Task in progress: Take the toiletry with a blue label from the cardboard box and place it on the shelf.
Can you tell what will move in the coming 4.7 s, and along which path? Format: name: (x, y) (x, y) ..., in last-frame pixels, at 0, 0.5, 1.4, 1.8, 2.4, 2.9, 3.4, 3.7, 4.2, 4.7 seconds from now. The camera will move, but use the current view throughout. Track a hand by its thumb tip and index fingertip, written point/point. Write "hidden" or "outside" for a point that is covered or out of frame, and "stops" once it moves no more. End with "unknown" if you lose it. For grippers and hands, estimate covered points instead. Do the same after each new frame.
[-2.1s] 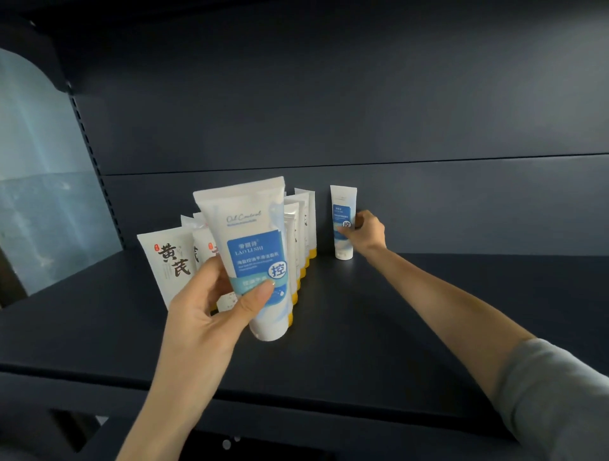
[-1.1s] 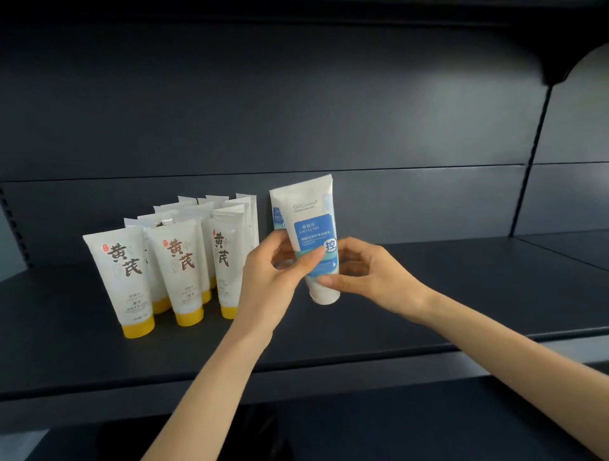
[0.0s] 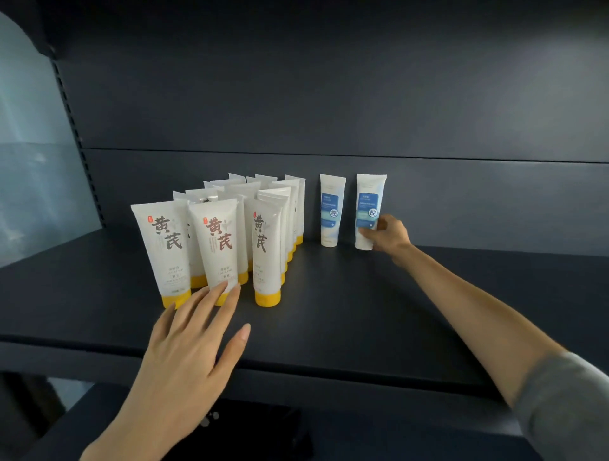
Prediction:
white tube with blue label: (368, 211) (358, 212) (357, 217) stops
left hand: (251, 321)/(233, 303) (242, 321)/(230, 274) (237, 321)/(238, 277) (295, 378)/(287, 320) outside outside outside outside outside outside
right hand: (360, 229)/(370, 224) (350, 231)/(364, 223) (440, 288)/(462, 255) outside unknown

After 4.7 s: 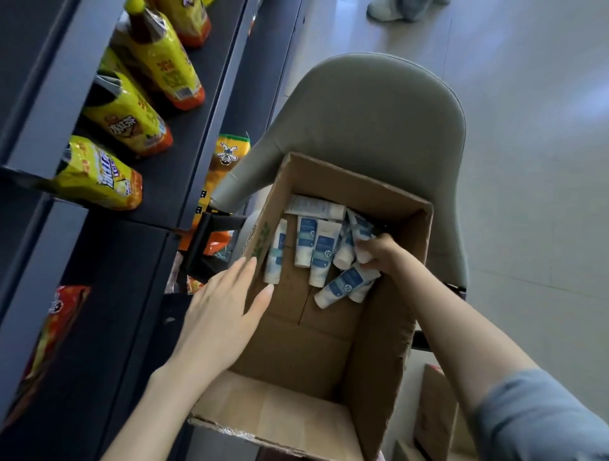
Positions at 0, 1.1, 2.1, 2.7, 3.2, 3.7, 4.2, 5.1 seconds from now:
white tube with blue label: (361, 237) (219, 280) (199, 271) (142, 364) outside hidden hidden hidden
white tube with blue label: (344, 249) (344, 249) (348, 240) (305, 285) outside hidden hidden hidden
left hand: (269, 283)/(253, 248) (227, 288)/(226, 267) (200, 277)/(198, 255) (144, 369)/(152, 341) unknown
right hand: (352, 237)/(368, 240) (252, 313)/(258, 289) (335, 242)/(345, 247) (295, 312)/(289, 290) outside unknown

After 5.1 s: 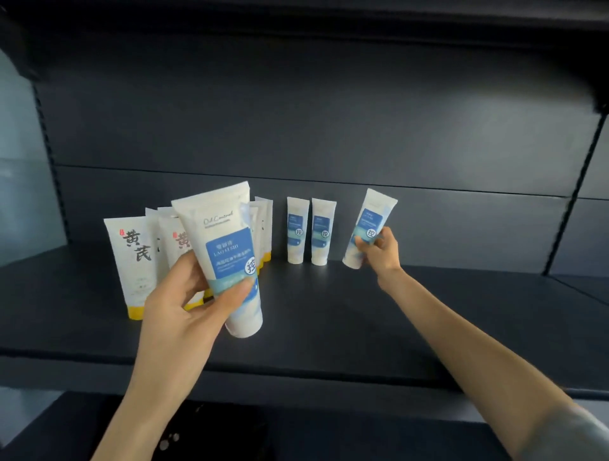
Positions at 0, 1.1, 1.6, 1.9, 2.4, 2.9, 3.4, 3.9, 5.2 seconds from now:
white tube with blue label: (229, 259) (247, 248) (203, 272) (226, 293) (263, 252) (289, 232) (293, 235) stops
white tube with blue label: (368, 228) (344, 233) stops
left hand: (248, 286)/(236, 253) (265, 273)/(255, 239) (207, 281)/(218, 256) (219, 305)/(231, 276) (183, 287)/(198, 259) (157, 348)/(166, 290) (148, 355)/(161, 297) (173, 357)/(190, 298) outside
right hand: (355, 239)/(366, 233) (348, 239)/(359, 235) (279, 269)/(273, 256) (222, 342)/(231, 312) (241, 284)/(251, 260) (280, 251)/(294, 238) (284, 255)/(298, 245) (315, 260)/(330, 242) unknown

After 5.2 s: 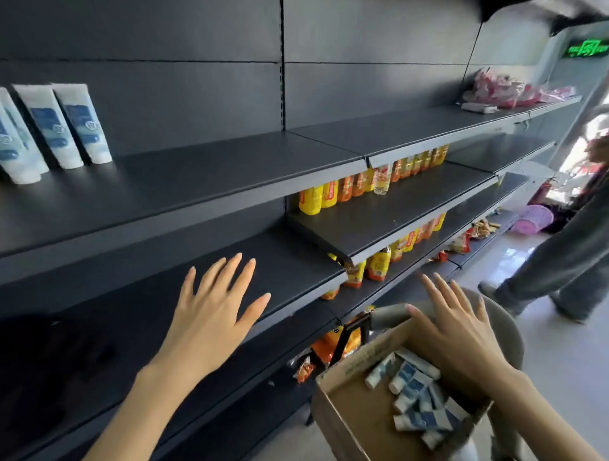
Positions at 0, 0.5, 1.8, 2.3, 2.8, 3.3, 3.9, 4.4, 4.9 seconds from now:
white tube with blue label: (422, 420) (422, 420) (426, 421) (415, 383) (399, 352) (387, 339) (372, 338) (373, 332) (367, 340)
left hand: (264, 293)/(250, 260) (344, 312)/(332, 291) (386, 353)/(383, 342) (392, 354)/(392, 346) (404, 349)/(405, 350) (391, 340)/(392, 340) (376, 336)/(374, 332) (378, 331)/(373, 329) (372, 338)/(368, 335)
right hand: (411, 307)/(425, 269) (471, 374)/(486, 351) (409, 409)/(413, 423) (406, 383)/(405, 386) (394, 361)/(396, 363) (394, 361)/(392, 363) (406, 389)/(419, 397) (401, 381)/(415, 378) (402, 381)/(418, 383)

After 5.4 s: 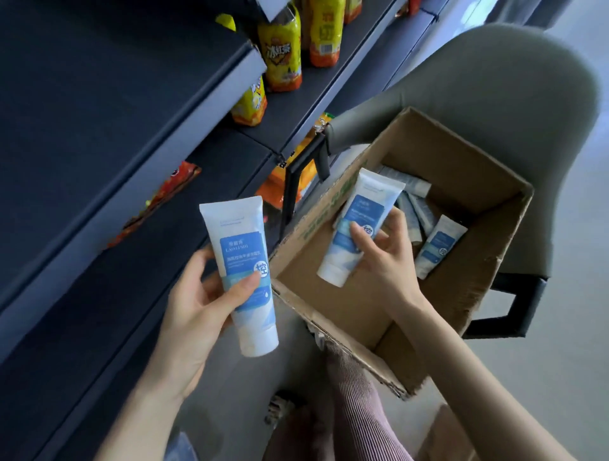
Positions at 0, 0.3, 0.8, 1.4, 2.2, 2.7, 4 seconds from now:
white tube with blue label: (243, 275) outside hidden hidden hidden hidden hidden
white tube with blue label: (359, 226) (292, 253) hidden hidden hidden hidden hidden
left hand: (257, 282)/(247, 249) (20, 434)/outside unknown
right hand: (353, 228)/(366, 209) (292, 255)/(304, 212) unknown

